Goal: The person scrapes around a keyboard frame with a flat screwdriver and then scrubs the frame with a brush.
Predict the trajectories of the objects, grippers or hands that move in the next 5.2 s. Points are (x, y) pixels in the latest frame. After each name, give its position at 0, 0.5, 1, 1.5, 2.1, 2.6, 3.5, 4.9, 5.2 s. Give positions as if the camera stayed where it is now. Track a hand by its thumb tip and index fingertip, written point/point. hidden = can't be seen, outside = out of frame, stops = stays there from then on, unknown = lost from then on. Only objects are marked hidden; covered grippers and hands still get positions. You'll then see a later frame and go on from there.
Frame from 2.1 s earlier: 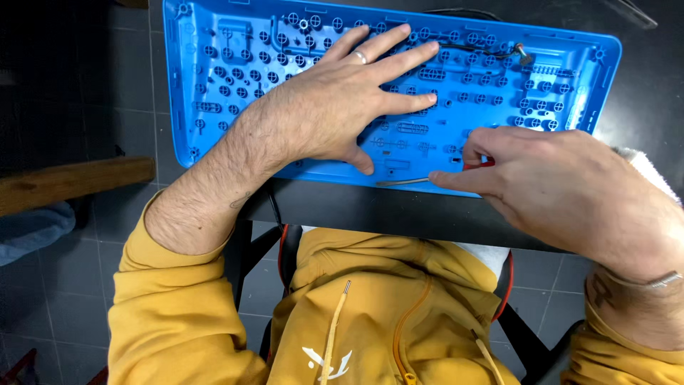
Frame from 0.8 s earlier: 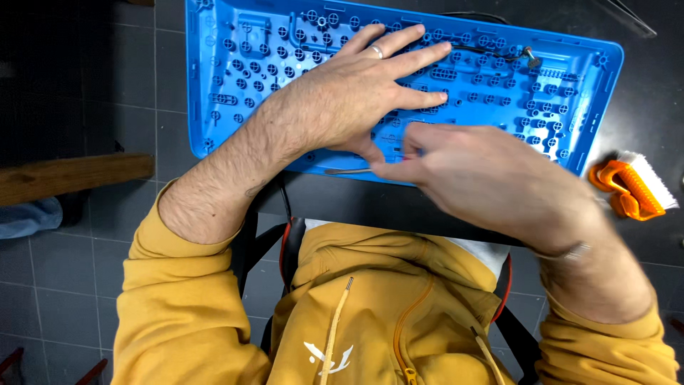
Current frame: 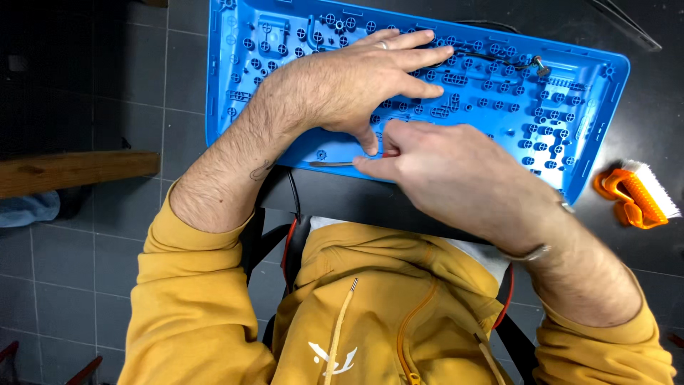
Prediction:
blue keyboard frame: (410, 98) (411, 99) (404, 99) (400, 95) (399, 95) (398, 95) (407, 103) (396, 104) (395, 102)
flat screwdriver with red handle: (385, 158) (395, 153) (401, 202) (395, 211) (391, 210) (388, 210) (389, 229) (361, 194) (360, 194)
left hand: (371, 153)/(439, 95) (374, 160)/(439, 96) (369, 159)/(439, 87) (371, 160)/(440, 88) (369, 159)/(439, 88) (371, 161)/(440, 89) (324, 190)/(321, 146) (327, 171)/(315, 162) (326, 169)/(316, 159)
right hand: (395, 174)/(359, 162) (411, 162)/(371, 161) (431, 197)/(379, 186) (429, 207)/(377, 198) (423, 206)/(373, 198) (418, 210)/(371, 197) (402, 240)/(396, 228) (354, 192)/(373, 211) (354, 193)/(374, 210)

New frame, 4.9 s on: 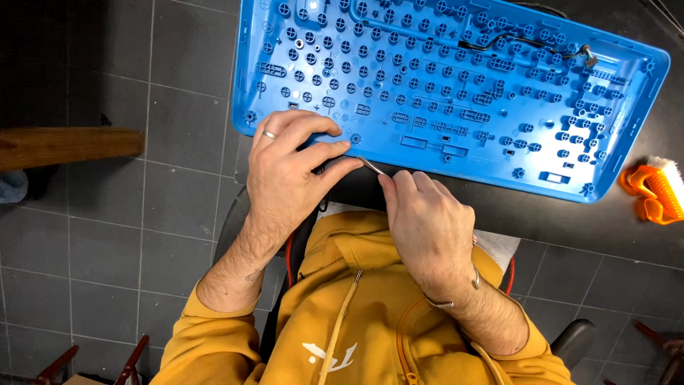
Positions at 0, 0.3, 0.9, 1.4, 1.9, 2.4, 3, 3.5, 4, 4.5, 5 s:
flat screwdriver with red handle: (391, 181) (389, 181) (389, 181) (389, 180) (386, 180) (384, 179) (424, 188) (410, 164) (369, 147) (359, 140) (363, 130)
left hand: (360, 155)/(349, 145) (359, 153)/(350, 141) (356, 156)/(352, 147) (355, 156)/(351, 146) (354, 156)/(352, 146) (353, 168)/(343, 124) (216, 97)/(217, 58) (255, 36)/outside (257, 27)/outside (259, 28)/outside (255, 26)/outside
right hand: (385, 179)/(401, 199) (385, 179)/(402, 198) (383, 179)/(401, 198) (384, 178)/(403, 199) (379, 176)/(399, 199) (376, 177)/(397, 201) (431, 190)/(412, 168) (418, 163)/(370, 158) (362, 142)/(320, 147) (330, 150)/(308, 142) (342, 140)/(314, 140)

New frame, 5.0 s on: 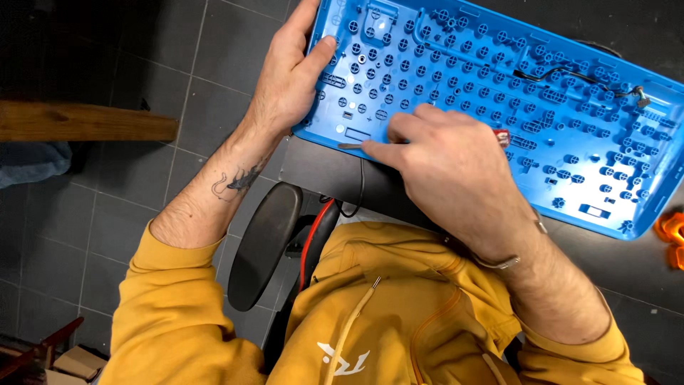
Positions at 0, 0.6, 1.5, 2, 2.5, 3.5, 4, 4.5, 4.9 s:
blue keyboard frame: (492, 101) (497, 99) (506, 106) (512, 107) (557, 111) (502, 110) (510, 110) stops
flat screwdriver with red handle: (417, 142) (377, 126) (373, 141) (478, 190) (645, 257) outside outside outside outside
left hand: (332, 36)/outside (336, 32)/outside (338, 37)/outside (320, 41)/outside (471, 95)/(506, 40) (509, 216)/(595, 155) (504, 209)/(588, 153) stops
right hand: (395, 150)/(368, 147) (348, 145)/(333, 137) (345, 155)/(330, 134) (483, 200)/(460, 166) (641, 258)/(644, 232) outside outside outside outside

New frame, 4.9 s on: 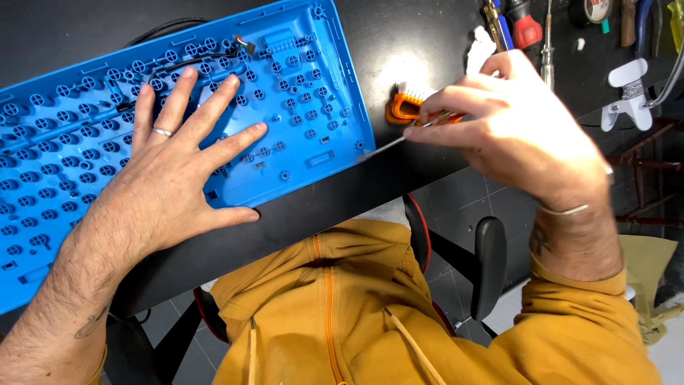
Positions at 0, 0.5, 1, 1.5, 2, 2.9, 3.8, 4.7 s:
flat screwdriver with red handle: (432, 124) (421, 124) (412, 123) (415, 124) (418, 126) (446, 167) (435, 176) (427, 151)
left hand: (252, 221)/(261, 127) (253, 221)/(261, 128) (252, 224)/(264, 128) (254, 223)/(265, 128) (253, 220)/(263, 128) (254, 221)/(263, 127) (315, 195)/(324, 132) (313, 189)/(323, 130)
right hand: (445, 114)/(408, 136) (444, 107)/(397, 137) (439, 110)/(388, 135) (444, 109)/(389, 135) (449, 119)/(393, 137) (456, 176)/(435, 154) (453, 186)/(401, 172) (421, 170)/(397, 161)

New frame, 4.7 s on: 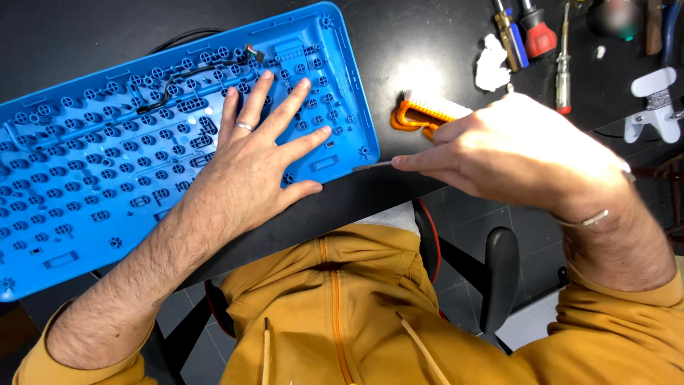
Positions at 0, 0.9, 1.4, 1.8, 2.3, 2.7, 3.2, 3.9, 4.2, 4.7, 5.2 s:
flat screwdriver with red handle: (430, 155) (430, 150) (407, 151) (413, 151) (411, 152) (416, 149) (426, 164) (420, 174) (413, 170) (416, 166) (412, 152)
left hand: (316, 190)/(327, 131) (317, 191)/(330, 133) (317, 192)/(329, 132) (316, 194)/(329, 134) (318, 193)/(328, 132) (318, 193)/(328, 132) (318, 193)/(328, 132) (318, 192)/(329, 133) (320, 192)/(329, 133) (318, 192)/(329, 134) (304, 168)/(330, 133)
right hand: (422, 173)/(399, 164) (426, 162)/(397, 156) (402, 163)/(376, 160) (412, 162)/(381, 162) (407, 164)/(377, 163) (420, 160)/(388, 159) (433, 174)/(398, 166) (439, 177)/(381, 173) (427, 184)/(375, 176) (437, 174)/(385, 169) (415, 168)/(379, 162)

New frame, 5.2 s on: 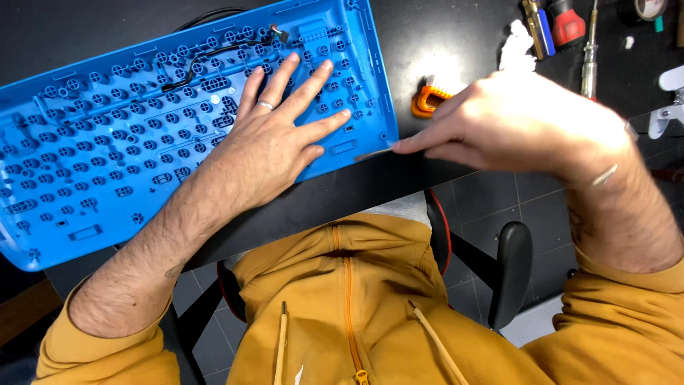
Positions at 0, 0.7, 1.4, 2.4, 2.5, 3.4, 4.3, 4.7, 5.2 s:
blue keyboard frame: (189, 124) (189, 126) (186, 127) (179, 129) stops
flat screwdriver with red handle: (430, 137) (394, 137) (381, 148) (397, 145) (387, 149) (393, 145) (386, 159) (402, 165) (405, 166)
left hand: (320, 151)/(348, 116) (320, 130)/(343, 114) (325, 130)/(340, 115) (323, 130)/(340, 120) (322, 131)/(340, 118) (323, 130)/(339, 119) (316, 158)/(339, 115) (313, 161)/(337, 118) (312, 177)/(336, 118)
right hand: (433, 153)/(396, 146) (390, 145)/(363, 152) (377, 159)/(345, 161) (405, 158)/(368, 157) (393, 165)/(354, 161) (399, 157)/(360, 160) (377, 159)/(376, 164) (368, 175)/(351, 154) (401, 171)/(337, 161)

